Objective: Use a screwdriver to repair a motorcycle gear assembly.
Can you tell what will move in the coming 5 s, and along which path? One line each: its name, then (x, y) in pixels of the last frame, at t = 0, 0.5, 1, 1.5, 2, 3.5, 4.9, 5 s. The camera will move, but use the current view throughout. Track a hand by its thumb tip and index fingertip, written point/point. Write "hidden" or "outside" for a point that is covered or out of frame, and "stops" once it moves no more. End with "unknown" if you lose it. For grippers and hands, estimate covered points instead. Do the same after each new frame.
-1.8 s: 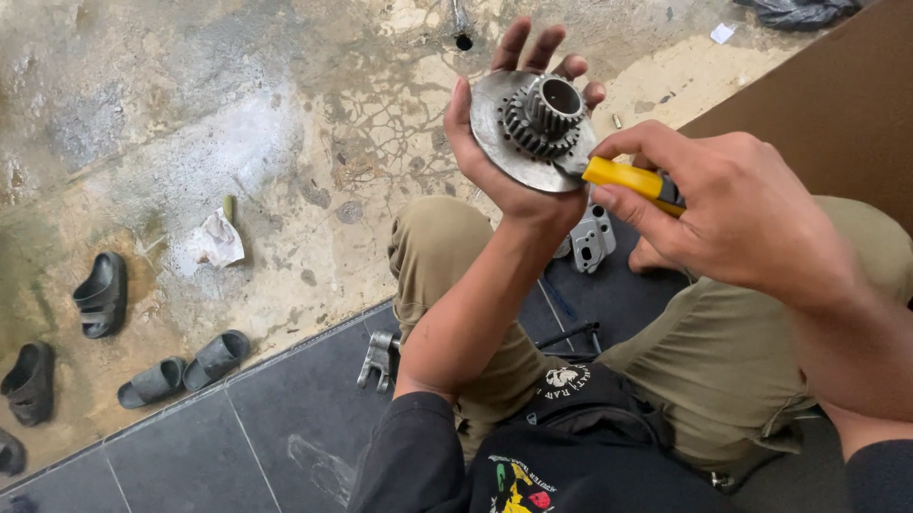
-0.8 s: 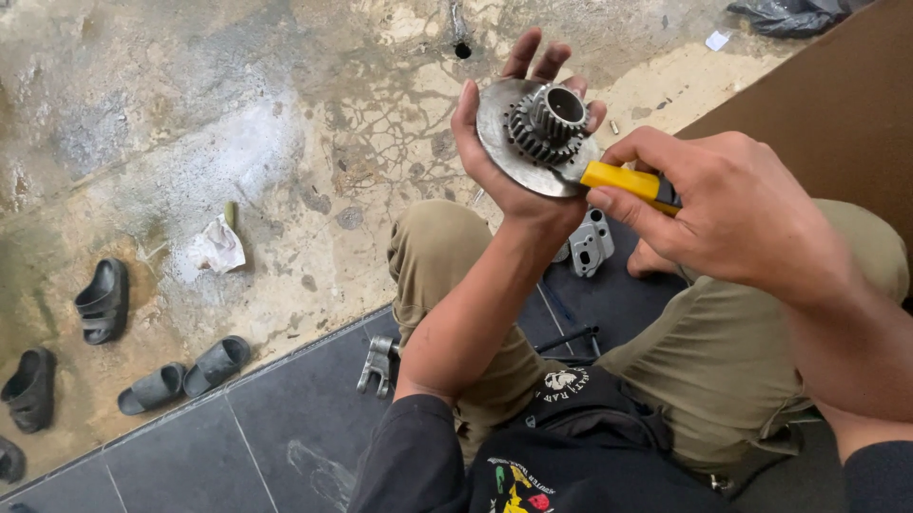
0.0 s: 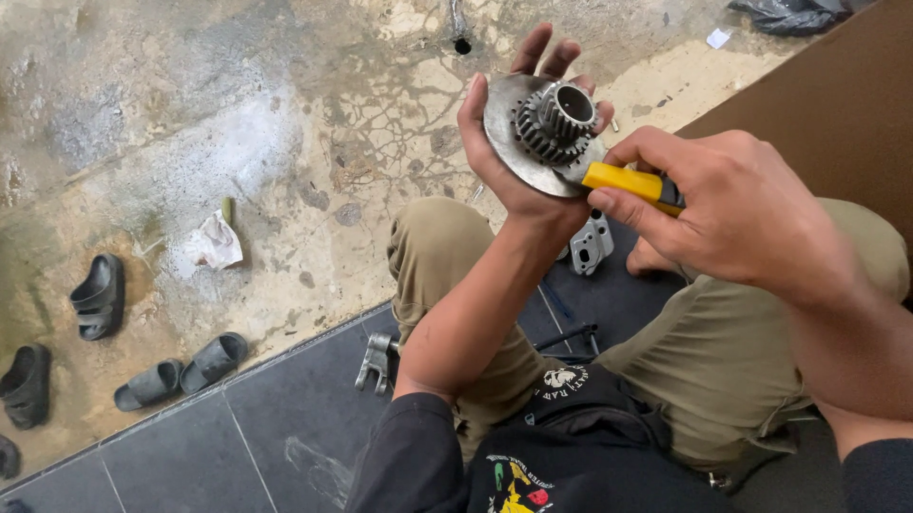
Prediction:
yellow and black utility knife: (629, 184) (645, 175) (682, 168) (643, 191) (643, 192) (650, 175) stops
right hand: (597, 205)/(618, 168) (614, 195)/(632, 164) (646, 187)/(656, 164) (611, 219)/(619, 186) (611, 212)/(616, 187) (617, 196)/(631, 174) stops

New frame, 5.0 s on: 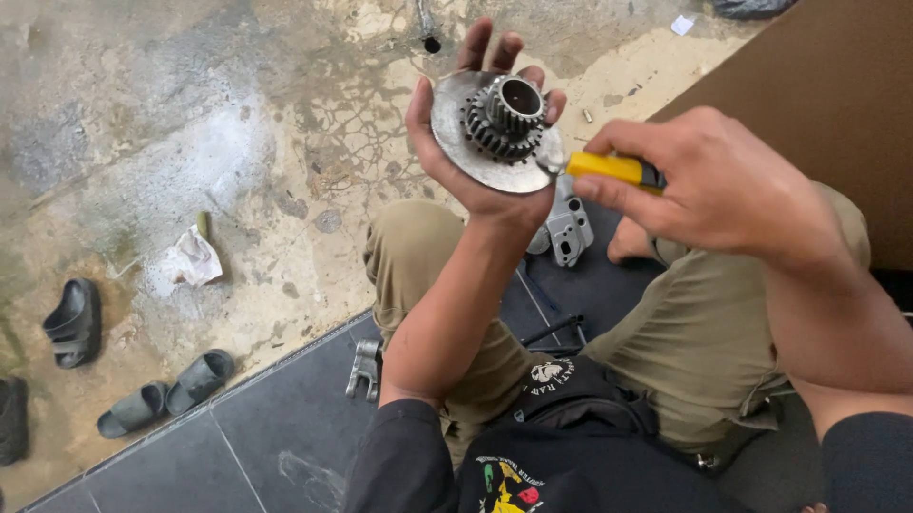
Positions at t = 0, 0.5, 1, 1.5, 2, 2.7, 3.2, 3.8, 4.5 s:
metal gear assembly with round plate: (499, 127) (496, 129) (498, 127) (503, 126) (507, 125) (512, 122) (495, 125) (484, 150) (514, 93)
yellow and black utility knife: (612, 168) (611, 165) (612, 190) (620, 163) (623, 161) (621, 150) (595, 150) (584, 179) (630, 93)
left hand: (424, 83)/(489, 29) (420, 87)/(485, 31) (418, 85)/(488, 30) (423, 83)/(496, 30) (429, 82)/(503, 29) (440, 74)/(513, 28) (425, 84)/(490, 40) (414, 111)/(483, 64) (437, 31)/outside
right hand: (580, 190)/(590, 172) (578, 185)/(595, 170) (582, 219)/(589, 199) (587, 185)/(601, 165) (592, 182)/(602, 168) (591, 169)/(596, 152) (568, 166)/(578, 159) (556, 196)/(571, 190) (598, 112)/(608, 96)

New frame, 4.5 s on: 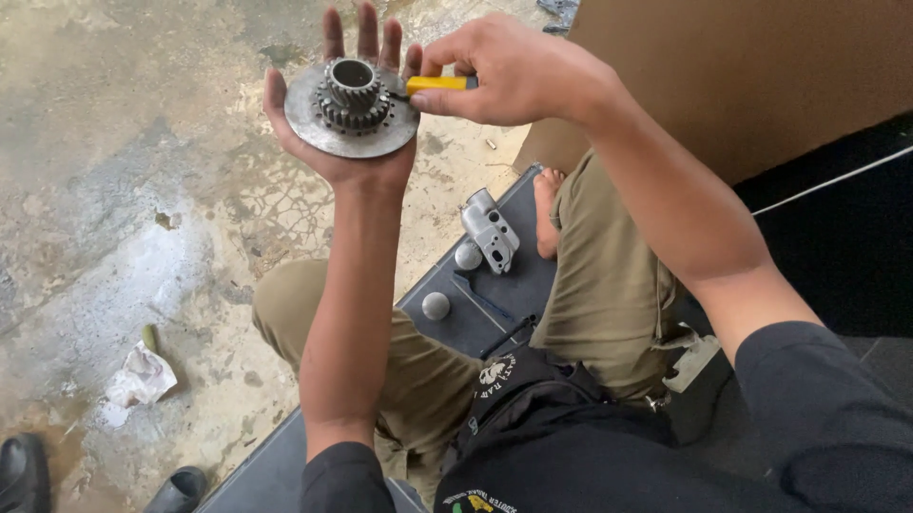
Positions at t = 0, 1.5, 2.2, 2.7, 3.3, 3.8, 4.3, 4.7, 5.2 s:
metal gear assembly with round plate: (352, 105) (397, 149) (390, 169) (382, 185) (381, 194) (370, 198) (382, 206) stops
yellow and black utility knife: (439, 84) (472, 128) (453, 139) (437, 147) (427, 151) (421, 153) (423, 152) (426, 154) (429, 157)
left hand: (271, 71)/(333, 14) (332, 97)/(410, 48) (329, 118)/(412, 74) (320, 138)/(401, 87) (322, 146)/(400, 97) (312, 152)/(390, 99) (323, 160)/(401, 108) (325, 159)/(405, 115) (322, 153)/(406, 104)
right hand: (417, 102)/(429, 92) (447, 153)/(458, 113) (439, 158)/(431, 134) (422, 168)/(411, 141) (413, 172)/(403, 146) (403, 172)/(393, 151) (409, 169)/(402, 155) (410, 171)/(408, 158) (417, 181)/(410, 160)

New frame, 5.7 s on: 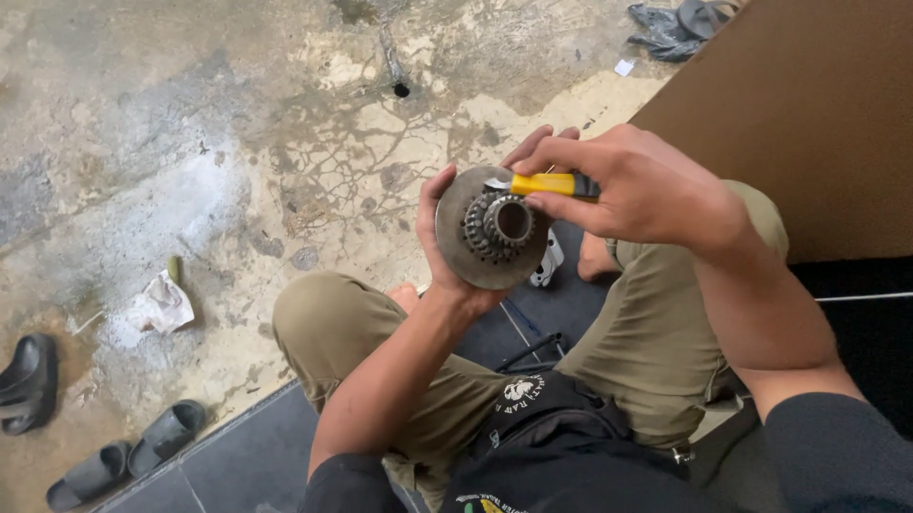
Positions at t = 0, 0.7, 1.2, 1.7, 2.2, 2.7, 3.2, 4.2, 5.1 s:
metal gear assembly with round plate: (492, 227) (499, 232) (510, 241) (505, 241) (511, 242) (485, 214) (475, 202) stops
yellow and black utility knife: (551, 184) (561, 189) (560, 190) (553, 190) (553, 185) (527, 239) (514, 247) stops
left hand: (441, 147)/(536, 133) (463, 159)/(529, 172) (490, 170)/(534, 197) (488, 169)/(537, 179) (492, 172)/(538, 184) (442, 153)/(512, 119) (424, 154)/(478, 103) (418, 167)/(468, 107) (420, 166)/(471, 109)
right hand: (527, 206)/(519, 180) (543, 218)/(528, 180) (548, 216)/(532, 185) (542, 215)/(525, 180) (538, 209)/(522, 173) (518, 260)/(495, 213) (507, 266)/(482, 229) (501, 259)/(483, 225) (502, 256)/(485, 222)

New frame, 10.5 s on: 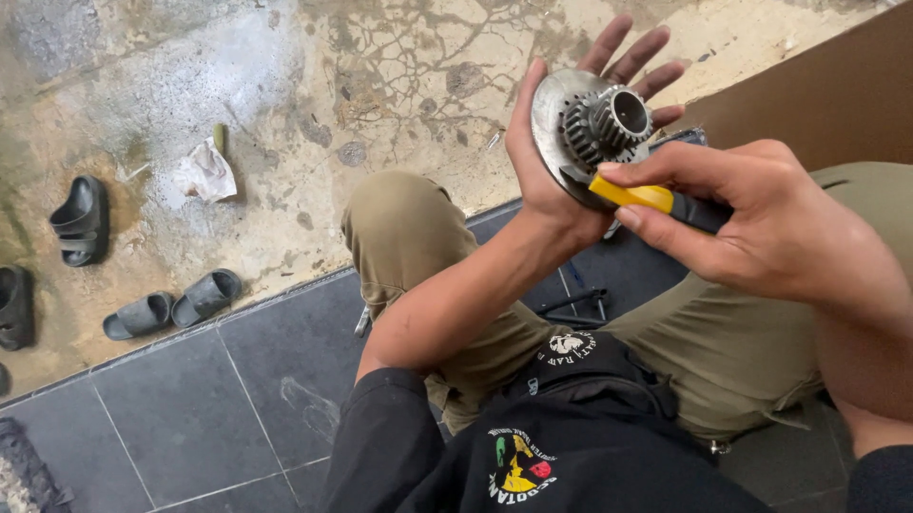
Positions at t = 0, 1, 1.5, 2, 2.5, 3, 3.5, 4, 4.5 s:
metal gear assembly with round plate: (592, 134) (582, 132) (597, 139) (593, 136) (603, 147) (612, 139) (641, 122) (656, 123) (640, 114)
yellow and black utility knife: (651, 200) (675, 205) (672, 203) (703, 215) (695, 214) (710, 213) (746, 185) (751, 183) (755, 182)
left hand: (543, 54)/(631, 22) (523, 50)/(620, 14) (538, 52)/(642, 16) (528, 50)/(642, 14) (541, 58)/(659, 22) (550, 53)/(669, 19) (581, 36)/(707, 3) (597, 36)/(722, 14) (581, 32)/(698, 1)
right hand: (629, 216)/(606, 175) (644, 227)/(635, 190) (642, 230)/(634, 186) (673, 239)/(661, 200) (669, 237)/(652, 200) (684, 237)/(661, 193) (706, 223)/(689, 170) (713, 215)/(692, 166) (717, 214)/(697, 170)

